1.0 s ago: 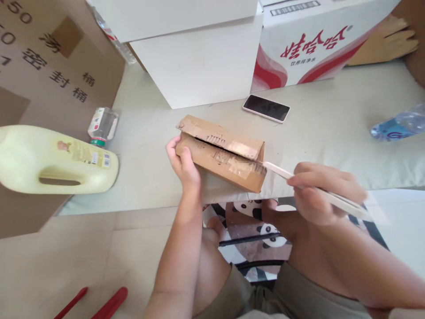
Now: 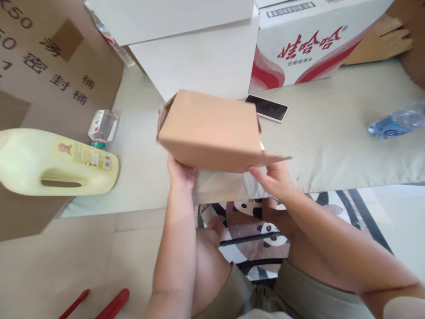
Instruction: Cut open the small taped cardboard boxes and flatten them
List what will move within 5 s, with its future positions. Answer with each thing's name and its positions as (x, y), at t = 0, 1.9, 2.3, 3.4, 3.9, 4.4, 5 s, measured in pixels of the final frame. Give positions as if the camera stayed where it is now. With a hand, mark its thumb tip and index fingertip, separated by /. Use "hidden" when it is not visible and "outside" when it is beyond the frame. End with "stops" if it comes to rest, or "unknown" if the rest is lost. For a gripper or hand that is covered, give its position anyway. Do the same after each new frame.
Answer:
small taped cardboard box: (212, 131) (231, 151) (218, 162) outside (375, 43) stops
small taped cardboard box: hidden (114, 91) (114, 91) (114, 91) (114, 91) (114, 91) (121, 98)
left hand: (176, 145)/(186, 148) (195, 153)/(190, 149) unknown
right hand: (248, 165)/(246, 163) (273, 149)/(269, 156) (272, 154)/(272, 164) outside outside (248, 117)/(246, 116) (120, 127)/(109, 107)

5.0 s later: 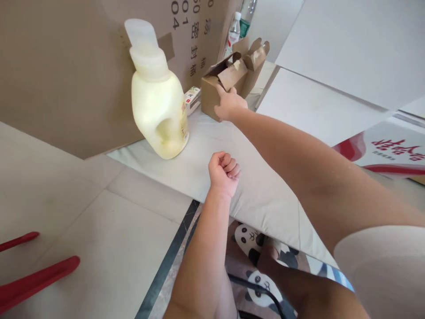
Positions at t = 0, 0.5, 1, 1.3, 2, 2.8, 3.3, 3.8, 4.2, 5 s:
small taped cardboard box: (224, 89) (260, 131) (317, 206) (277, 171) (336, 196) (296, 202) (300, 202) (311, 209) (319, 214) (363, 251)
white utility knife: (329, 196) (329, 196) (329, 196) (329, 196) (329, 196) (329, 196) (320, 200) (327, 200) (384, 218) outside
left hand: (225, 153)/(219, 167) (214, 152)/(216, 162) (299, 174)/(304, 169) (264, 154)/(271, 154) (300, 205)/(285, 216) (319, 185)/(304, 164) (322, 184)/(304, 165) unknown
right hand: (217, 110)/(218, 90) (287, 153)/(289, 135) (397, 241)/(358, 222) (361, 213)/(335, 201) (388, 230)/(371, 209) (356, 217)/(337, 199) (327, 213)/(322, 199) (335, 216)/(332, 200) (391, 234)/(393, 220) outside

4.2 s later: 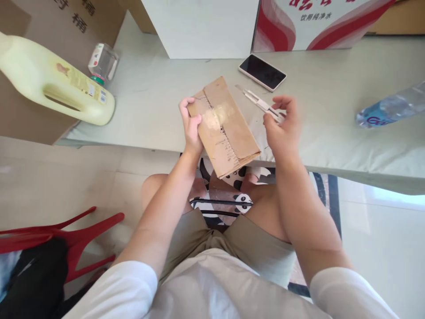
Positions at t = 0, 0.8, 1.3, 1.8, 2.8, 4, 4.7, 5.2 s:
small taped cardboard box: (223, 127) (256, 144) (254, 141) (253, 142) (249, 142) (253, 142) (244, 113) (237, 92)
white utility knife: (262, 104) (299, 142) (281, 138) (285, 137) (283, 135) (362, 124) (280, 106) (280, 106)
left hand: (194, 110)/(192, 103) (233, 131)/(224, 115) (230, 126)/(229, 121) (230, 127)/(229, 121) (229, 123)/(228, 122) (224, 122)/(221, 119) unknown
right hand: (268, 117)/(269, 102) (296, 149)/(307, 141) (276, 147)/(284, 137) (291, 146)/(288, 140) (292, 133)/(284, 134) (292, 131)/(289, 129) (236, 151)/(236, 129) (271, 120)/(266, 118)

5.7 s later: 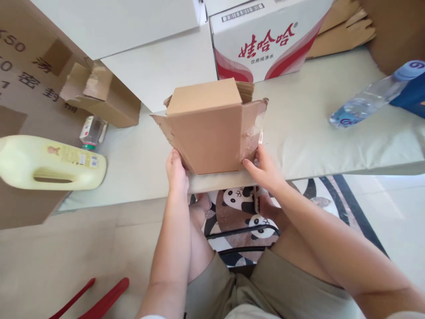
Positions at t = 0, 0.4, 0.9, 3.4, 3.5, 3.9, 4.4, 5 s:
small taped cardboard box: (209, 127) (222, 134) (222, 133) (188, 145) (194, 144) (206, 149) outside hidden
left hand: (173, 147)/(183, 148) (171, 155)/(174, 147) (177, 156)/(194, 142) (147, 150)/(161, 145) (143, 150)/(159, 144) (167, 150)/(170, 146) (170, 152)/(172, 151) (164, 152)/(166, 153)
right hand: (243, 160)/(247, 154) (262, 157)/(250, 137) (246, 154)/(249, 150) (247, 152)/(257, 156) (251, 148)/(261, 153) (245, 154)/(255, 155) outside (284, 76)/(281, 75)

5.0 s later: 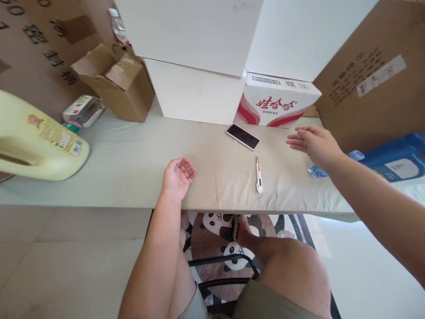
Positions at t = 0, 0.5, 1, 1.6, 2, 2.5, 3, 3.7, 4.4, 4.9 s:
small taped cardboard box: (120, 84) (120, 84) (120, 87) (213, 173) (233, 178) (246, 181) (246, 183) (242, 175) (235, 183) (226, 152)
left hand: (182, 160)/(185, 161) (169, 161)/(157, 175) (152, 162)/(142, 176) (146, 155)/(162, 151) (181, 165)/(190, 157) (189, 172)/(199, 161) (195, 171)/(208, 165) (194, 170)/(210, 161) (198, 163)/(204, 156) (188, 154)/(192, 158)
right hand: (296, 133)/(295, 132) (180, 119)/(177, 112) (125, 108)/(118, 100) (250, 191)/(251, 188) (275, 196)/(268, 177) (292, 202)/(284, 176) (290, 198)/(290, 187) (273, 187)/(283, 162) (277, 188)/(273, 169) (264, 196)/(251, 176)

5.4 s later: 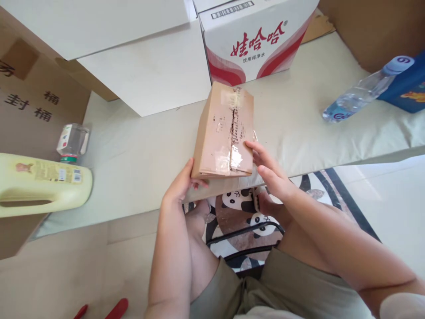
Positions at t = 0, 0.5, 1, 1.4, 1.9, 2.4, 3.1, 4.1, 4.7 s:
small taped cardboard box: (224, 133) (223, 138) (227, 140) (233, 152) (213, 174) (214, 174) (217, 173) (224, 171) (224, 170)
white utility knife: (255, 136) (255, 136) (255, 136) (255, 136) (255, 136) (255, 136) (258, 145) (218, 172) (213, 169)
left hand: (196, 157)/(207, 170) (193, 155)/(202, 161) (201, 159)/(208, 156) (219, 179)/(217, 180) (181, 161)/(176, 146) (182, 161)/(175, 147) (181, 159)/(176, 147) (191, 161)/(187, 148) (194, 163)/(187, 148)
right hand: (258, 167)/(244, 144) (252, 166)/(247, 145) (256, 165)/(248, 144) (262, 163)/(250, 148) (242, 182)/(231, 168) (245, 181)/(231, 169) (261, 156)/(259, 146) (233, 165)/(222, 156) (225, 170)/(211, 161)

